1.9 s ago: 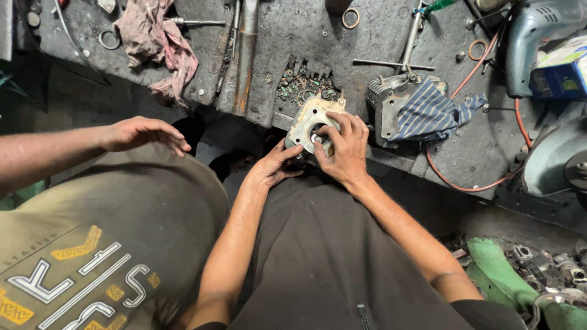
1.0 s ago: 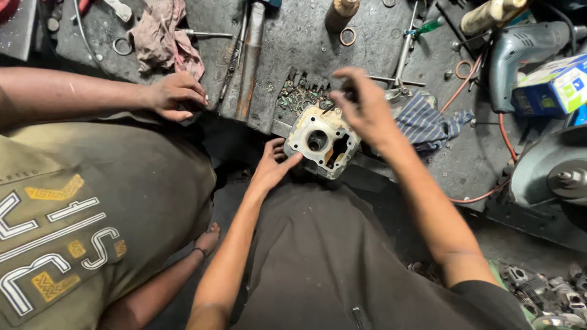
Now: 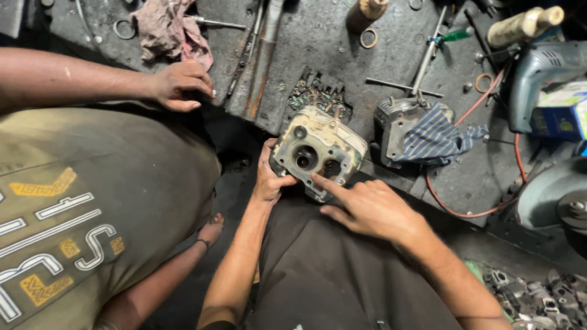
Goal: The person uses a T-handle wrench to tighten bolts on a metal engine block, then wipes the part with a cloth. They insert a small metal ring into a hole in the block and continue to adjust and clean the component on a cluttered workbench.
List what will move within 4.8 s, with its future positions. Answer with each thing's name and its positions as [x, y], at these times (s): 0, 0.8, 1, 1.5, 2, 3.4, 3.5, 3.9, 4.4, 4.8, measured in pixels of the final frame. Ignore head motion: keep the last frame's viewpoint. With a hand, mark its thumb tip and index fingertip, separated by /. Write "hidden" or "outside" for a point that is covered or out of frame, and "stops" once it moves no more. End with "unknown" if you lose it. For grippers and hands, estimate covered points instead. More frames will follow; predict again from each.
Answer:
cream-stained metal cylinder head: [318, 154] [268, 136] [244, 122] [203, 110] [125, 119] hidden hidden hidden hidden hidden
blue striped cloth: [436, 138] [436, 138] [436, 138] [436, 138] [436, 138] [436, 138] [430, 137] [447, 185] [322, 158] [451, 180]
left hand: [297, 179]/[285, 145] [252, 171]/[235, 134] [229, 163]/[210, 127] [197, 154]/[164, 117] [141, 157]/[91, 181] [348, 141]/[350, 124] [354, 140]/[358, 126] [380, 157]/[409, 133] [334, 128]/[344, 119] [379, 135]/[402, 105]
right hand: [326, 212]/[316, 173] [327, 194]/[319, 172] [331, 191]/[322, 173] [328, 192]/[316, 173] [315, 195]/[301, 178] [380, 157]/[401, 136] [407, 151]/[447, 135] [419, 225]/[434, 196] [325, 166]/[335, 154] [440, 176]/[446, 170]

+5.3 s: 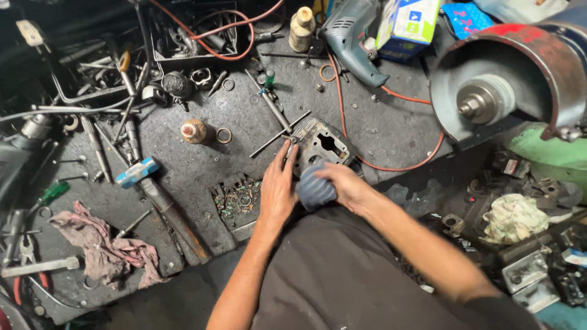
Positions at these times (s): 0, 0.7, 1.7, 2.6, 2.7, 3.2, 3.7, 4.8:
blue striped cloth: [315, 187] [341, 160] [230, 171] [247, 114] [249, 131] [248, 139] [266, 84] [284, 171]
steel T-handle wrench: [277, 112] [277, 112] [277, 112] [287, 73] [299, 61] [196, 147] hidden [257, 175]
left hand: [296, 183]/[295, 143] [306, 189]/[294, 144] [233, 175]/[222, 169] [241, 128]/[226, 111] [267, 144]/[234, 111] [212, 157]/[212, 143] [242, 166]/[243, 149] [250, 173]/[224, 152]
right hand: [319, 173]/[311, 171] [352, 171]/[335, 155] [298, 172]/[288, 162] [286, 84]/[296, 78] [292, 77]/[301, 71] [251, 126]/[250, 96] [272, 94]/[270, 74] [278, 175]/[274, 173]

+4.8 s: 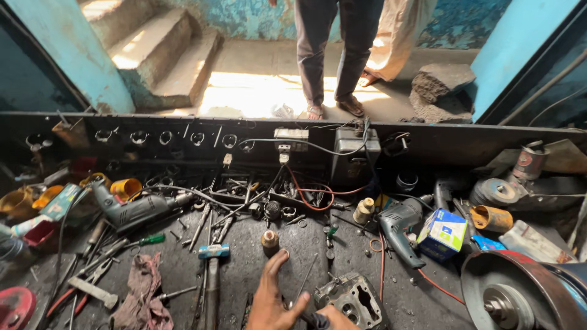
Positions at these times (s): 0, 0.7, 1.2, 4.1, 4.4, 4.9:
blue striped cloth: [316, 321] [330, 301] [313, 247] [317, 258] stops
steel T-handle wrench: [301, 298] [324, 318] [290, 313] hidden hidden [248, 305]
left hand: [298, 291]/[287, 266] [317, 282]/[325, 292] [300, 310]/[286, 315] [259, 256]/[256, 264] [257, 268]/[255, 272] [235, 288]/[222, 307]
right hand: [310, 320]/[307, 317] [328, 306]/[322, 280] [323, 274]/[327, 247] [278, 270]/[279, 264] [281, 283]/[278, 275] [327, 325]/[322, 329]

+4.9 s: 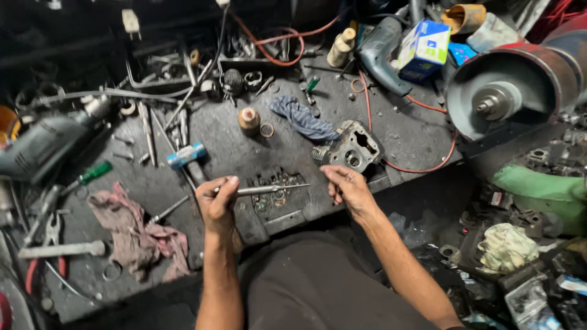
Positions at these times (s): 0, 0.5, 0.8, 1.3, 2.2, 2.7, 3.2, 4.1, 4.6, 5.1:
steel T-handle wrench: [257, 190] [247, 198] [237, 206] [242, 198] [345, 190] [374, 190] [371, 189] [326, 179] [315, 169] [316, 167]
small blue metal ring: hidden [302, 179] [290, 176] [291, 174] [370, 184] [396, 179] [391, 177] [349, 173] [337, 164] [336, 163]
left hand: [232, 180]/[226, 202] [219, 197]/[222, 219] [210, 205]/[214, 226] [207, 195]/[216, 216] [317, 179]/[314, 199] [343, 185]/[345, 207] [342, 185]/[344, 210] [298, 169]/[295, 192] [285, 159]/[283, 182] [286, 155]/[283, 177]
right hand: [329, 173]/[323, 178] [311, 176]/[295, 175] [296, 177]/[283, 176] [293, 183]/[287, 168] [377, 169]/[379, 198] [402, 157]/[379, 168] [398, 152]/[375, 171] [359, 151]/[338, 163] [346, 144]/[327, 155] [350, 143]/[330, 154]

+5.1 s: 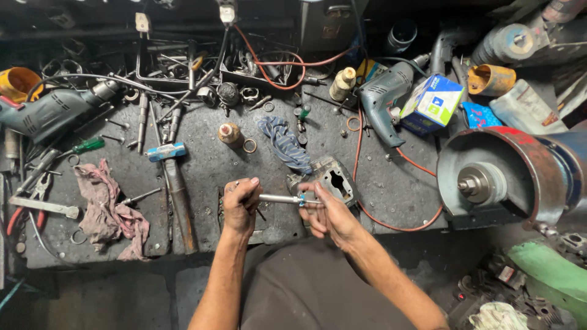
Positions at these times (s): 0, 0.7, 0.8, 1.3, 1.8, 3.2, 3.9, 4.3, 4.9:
dark grey metal cylinder head: [327, 183] [327, 183] [327, 183] [327, 183] [327, 183] [329, 190] [328, 169] [328, 159] [328, 162]
steel T-handle wrench: [278, 199] [283, 200] [282, 197] [354, 180] [344, 186] [329, 215] [329, 190] [336, 189] [333, 181]
small blue metal ring: [302, 200] [307, 203] [306, 199] [354, 156] [340, 166] [325, 199] [321, 178] [323, 176] [322, 165]
left hand: [252, 180]/[243, 200] [259, 181]/[248, 200] [254, 181]/[246, 201] [339, 237]/[348, 205] [312, 197]/[322, 163] [315, 168]/[307, 163] [317, 152]/[306, 152] [317, 148]/[308, 150] [321, 139]/[310, 139]
right hand: [320, 184]/[299, 188] [325, 187]/[304, 192] [326, 190]/[308, 184] [360, 204]/[340, 165] [359, 201]/[340, 174] [342, 229]/[336, 201] [330, 201]/[326, 188] [337, 183]/[335, 182] [359, 166]/[347, 170]

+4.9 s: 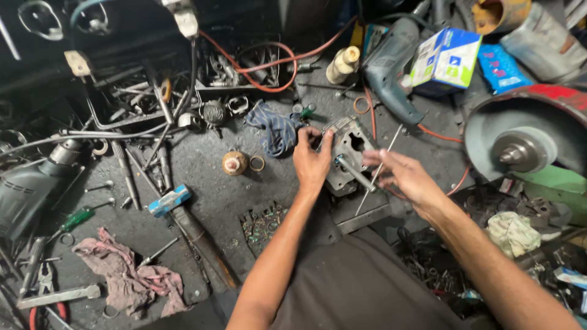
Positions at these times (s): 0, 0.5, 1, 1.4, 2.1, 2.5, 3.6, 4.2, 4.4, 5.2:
steel T-handle wrench: [356, 173] [353, 179] [353, 177] [357, 177] [351, 176] [359, 187] [360, 186] [353, 176] [356, 183] [358, 174]
small blue metal ring: [338, 159] [341, 159] [344, 167] [340, 161] [340, 163] [344, 171] [342, 168] [340, 158] [345, 166] [340, 160]
left hand: [330, 131]/[316, 133] [330, 128]/[318, 122] [330, 136]/[328, 134] [328, 133]/[325, 131] [330, 133]/[327, 132] [330, 137]/[327, 134] [328, 138]/[327, 135] [330, 134]/[327, 130] [330, 135]/[328, 132] [328, 132]/[326, 128]
right hand: [382, 153]/[366, 157] [376, 199]/[355, 160] [352, 182]/[350, 172] [387, 156]/[371, 161] [365, 194]/[359, 169] [355, 190]/[353, 186] [360, 177]/[344, 177] [375, 198]/[363, 161] [366, 197]/[362, 175] [377, 164]/[362, 167]

